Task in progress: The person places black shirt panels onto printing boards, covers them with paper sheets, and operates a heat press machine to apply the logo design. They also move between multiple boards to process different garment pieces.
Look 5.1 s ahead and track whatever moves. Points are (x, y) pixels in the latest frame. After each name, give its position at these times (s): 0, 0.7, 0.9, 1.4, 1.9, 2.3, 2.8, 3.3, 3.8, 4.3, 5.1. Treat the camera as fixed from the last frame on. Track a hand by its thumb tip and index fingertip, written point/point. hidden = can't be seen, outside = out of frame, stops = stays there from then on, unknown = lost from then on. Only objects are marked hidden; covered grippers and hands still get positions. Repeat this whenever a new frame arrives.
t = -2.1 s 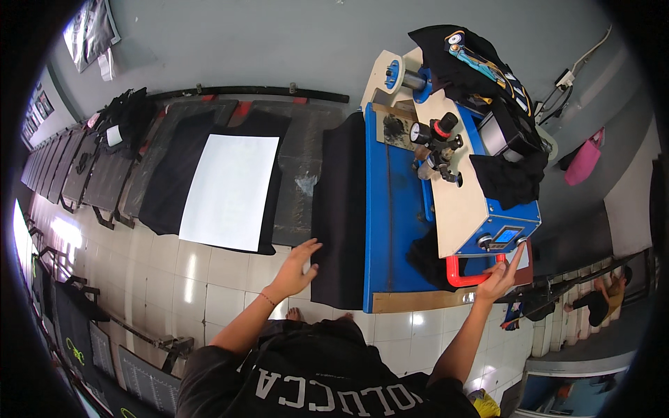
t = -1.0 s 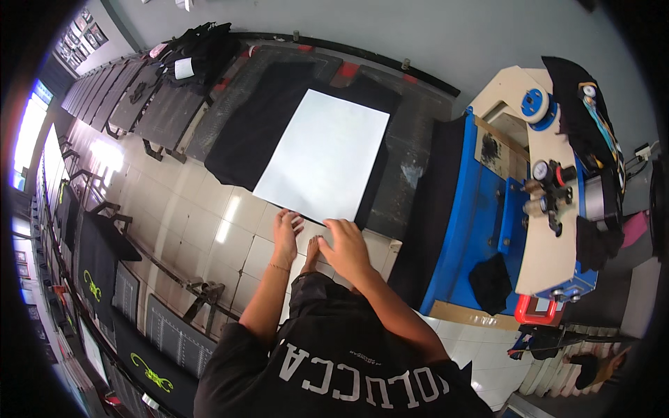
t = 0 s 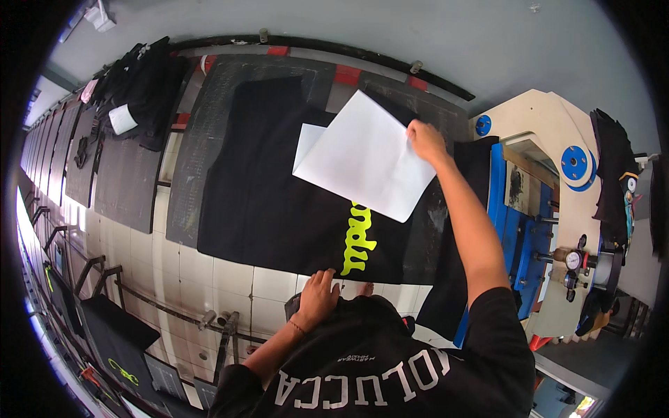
white paper sheet: (361, 157) (407, 53) (372, 17) outside outside outside stops
black shirt panel with neon logo: (293, 193) (293, 193) (293, 193) (293, 193) (293, 193) (300, 186) (313, 184) (322, 186) (314, 184) (307, 188) (300, 184)
left hand: (337, 286)/(334, 272) (340, 288)/(337, 275) (333, 265)/(329, 253) (245, 377)/(246, 375) outside (242, 416)/outside (224, 151)/(215, 143) (238, 105)/(229, 106) (301, 141)/(293, 116) (349, 231)/(337, 206) (299, 263)/(309, 256)
right hand: (409, 132)/(410, 133) (480, 3)/(484, 6) (443, 59)/(449, 60) (290, 385)/(285, 377) (347, 245)/(349, 235) (401, 198)/(414, 191) (399, 144)/(408, 139) (408, 123)/(413, 120) (376, 134)/(380, 115) (386, 180)/(407, 164) (558, 360)/(558, 349)

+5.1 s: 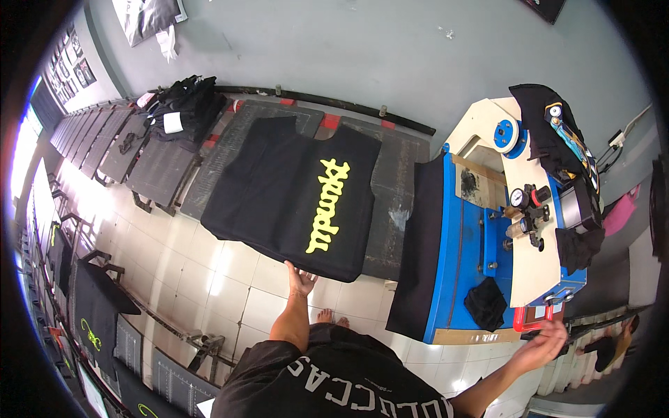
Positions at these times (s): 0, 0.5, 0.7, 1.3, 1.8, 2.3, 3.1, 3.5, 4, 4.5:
blue and cream heat press head: (523, 230) (523, 230) (523, 230) (523, 230) (523, 230) (523, 230) (523, 243) (524, 242) (532, 238) (545, 239)
left hand: (284, 260)/(297, 265) (279, 274)/(288, 269) (300, 276)/(310, 271) (239, 256)/(241, 249) (240, 265)/(246, 265) (323, 255)/(310, 233) (317, 266)/(302, 247) (318, 261)/(300, 244) (310, 242)/(294, 229) (344, 266)/(340, 257)
right hand: (557, 330)/(552, 319) (552, 312)/(537, 309) (550, 316)/(535, 312) (557, 319)/(545, 314) (554, 317)/(540, 313) (552, 320)/(536, 315) (548, 327)/(531, 318) (548, 325)/(533, 317) (554, 303)/(541, 302) (540, 286)/(546, 289)

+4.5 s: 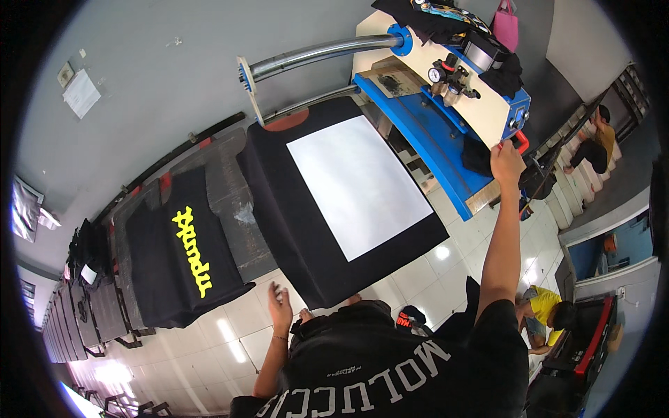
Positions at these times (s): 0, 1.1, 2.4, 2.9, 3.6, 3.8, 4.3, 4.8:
white paper sheet: (359, 184) (355, 181) (132, 241) (175, 259) (113, 213) (95, 195) (164, 266) (179, 262)
black shirt panel with neon logo: (314, 214) (295, 218) (119, 283) (154, 285) (124, 225) (103, 227) (150, 282) (158, 279)
blue and cream heat press head: (465, 99) (453, 90) stops
left hand: (285, 289)/(276, 282) (229, 296)/(228, 276) (92, 325)/(95, 318) (142, 337)/(147, 334) (67, 261)/(71, 257) (57, 277)/(60, 271) (129, 331)/(134, 330) (143, 333)/(141, 331)
right hand: (499, 148)/(507, 146) (467, 201)/(462, 192) (188, 275)/(194, 277) (242, 310)/(248, 313) (144, 187)/(148, 192) (117, 207)/(122, 211) (222, 308)/(229, 312) (240, 286)/(244, 288)

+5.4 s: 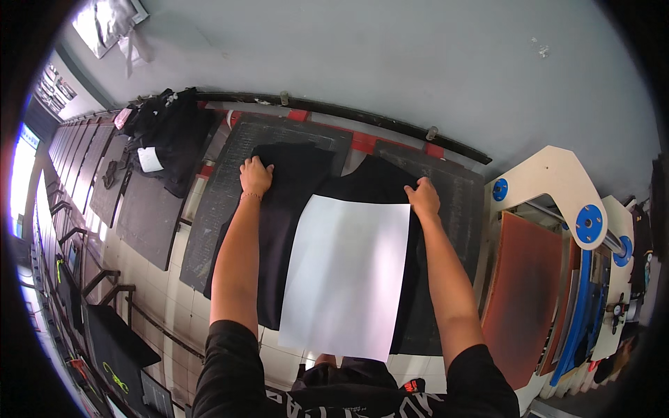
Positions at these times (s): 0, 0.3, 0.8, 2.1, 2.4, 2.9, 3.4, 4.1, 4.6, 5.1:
white paper sheet: (347, 274) (355, 269) (353, 272) (348, 322) (267, 343) stops
black shirt panel with neon logo: (287, 235) (291, 231) (281, 234) (273, 258) (165, 265) stops
black shirt panel with neon logo: hidden hidden hidden hidden outside outside outside outside (608, 322) (490, 320)
left hand: (268, 166)/(257, 159) (254, 151)/(248, 150) (242, 198)/(228, 200) (213, 283)/(213, 291) (243, 329)/(247, 325) outside/(394, 414) outside unknown
right hand: (411, 185)/(420, 184) (430, 177)/(437, 180) (427, 204)/(424, 210) (396, 336)/(403, 333) (396, 378)/(400, 378) outside outside unknown

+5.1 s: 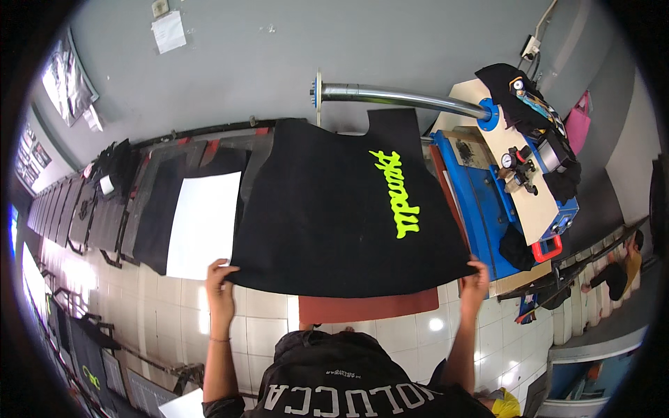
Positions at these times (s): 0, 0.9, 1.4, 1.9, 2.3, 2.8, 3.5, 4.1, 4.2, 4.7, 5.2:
white paper sheet: (183, 405) (183, 405) (172, 398) (325, 263) (359, 250) (365, 236) (381, 231) (382, 233) (387, 234) (438, 225) hidden
black shirt panel with neon logo: (350, 209) (316, 238) stops
blue and cream heat press head: (517, 183) (517, 183) (517, 183) (517, 183) (517, 183) (517, 183) (517, 183) (522, 188) (520, 188) (518, 190) (516, 198)
left hand: (227, 286)/(235, 270) (236, 345)/(216, 333) (196, 363)/(184, 350) (359, 305)/(368, 290) (357, 307)/(371, 296) (357, 292)/(375, 288) (333, 285)/(359, 281) (334, 290)/(362, 283) (345, 297)/(368, 285) (433, 300)/(439, 271) (398, 287)/(397, 281)
right hand: (469, 270)/(470, 262) (457, 289)/(453, 284) (370, 270)/(364, 263) (411, 310)/(431, 287) (388, 320)/(416, 292) (378, 307)/(410, 281) (467, 280)/(477, 270) (528, 254)/(543, 250) (527, 256)/(543, 253) (561, 250)/(570, 238) (566, 252)/(573, 234)

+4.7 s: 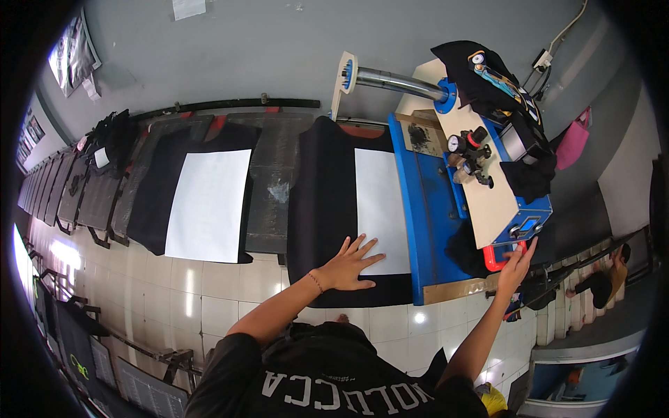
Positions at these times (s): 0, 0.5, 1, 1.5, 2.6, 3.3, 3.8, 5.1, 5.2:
white paper sheet: (209, 206) (209, 206) (209, 206) (209, 206) (253, 176) (289, 111) (211, 102) outside outside
black shirt panel with neon logo: (157, 193) (157, 193) (157, 193) (157, 193) (157, 193) (157, 193) (157, 193) (237, 198) (238, 199)
left hand: (371, 285)/(379, 256) (338, 268)/(338, 262) (276, 264)/(271, 266) (243, 261)/(242, 261) (256, 245)/(255, 236) (277, 233)/(274, 215) (200, 184)/(198, 179) outside outside
right hand: (518, 247)/(531, 236) (525, 250)/(536, 233) (522, 249)/(533, 231) (355, 281)/(350, 267) (288, 182)/(293, 183) (331, 60)/(331, 60) (215, 147)/(219, 144) (303, 188)/(312, 186) (309, 187)/(319, 182)

